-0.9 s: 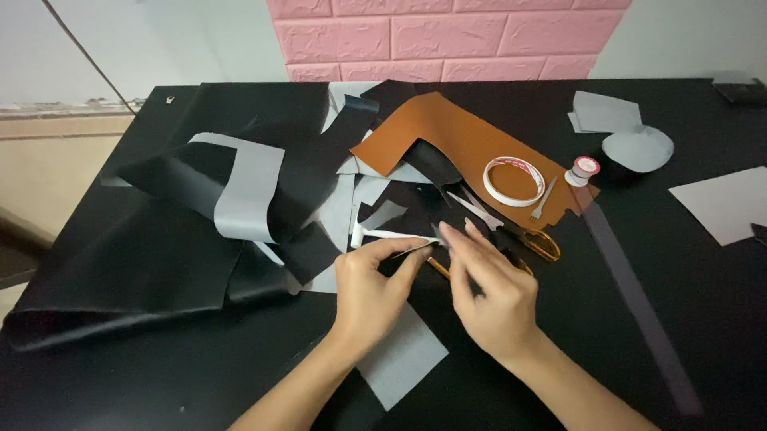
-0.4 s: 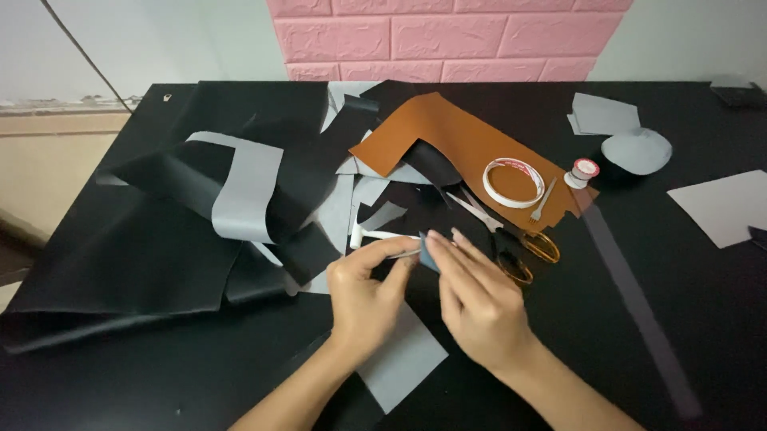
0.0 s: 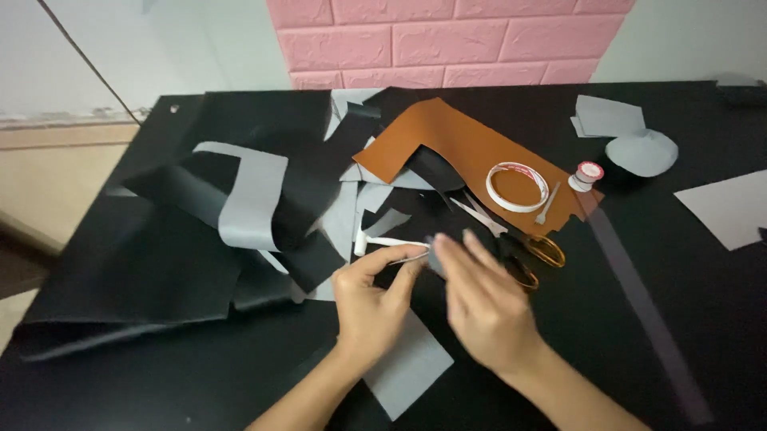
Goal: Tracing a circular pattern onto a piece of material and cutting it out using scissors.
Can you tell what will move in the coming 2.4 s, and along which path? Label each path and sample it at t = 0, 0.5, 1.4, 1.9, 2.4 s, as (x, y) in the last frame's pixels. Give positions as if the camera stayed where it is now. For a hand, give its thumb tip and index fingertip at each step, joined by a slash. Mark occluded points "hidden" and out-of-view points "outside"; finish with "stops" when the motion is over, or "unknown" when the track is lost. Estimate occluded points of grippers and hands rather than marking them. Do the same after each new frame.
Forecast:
small white-backed sandpaper square: (435, 257) (467, 233) (460, 232) (469, 233) (473, 229)
left hand: (417, 258)/(424, 250) (425, 256)/(429, 252) (436, 267)/(418, 237) (435, 251)/(421, 254) (426, 252)/(402, 278)
right hand: (446, 271)/(439, 246) (481, 253)/(472, 223) (450, 247)/(444, 233) (451, 248)/(448, 232) (473, 238)/(476, 215)

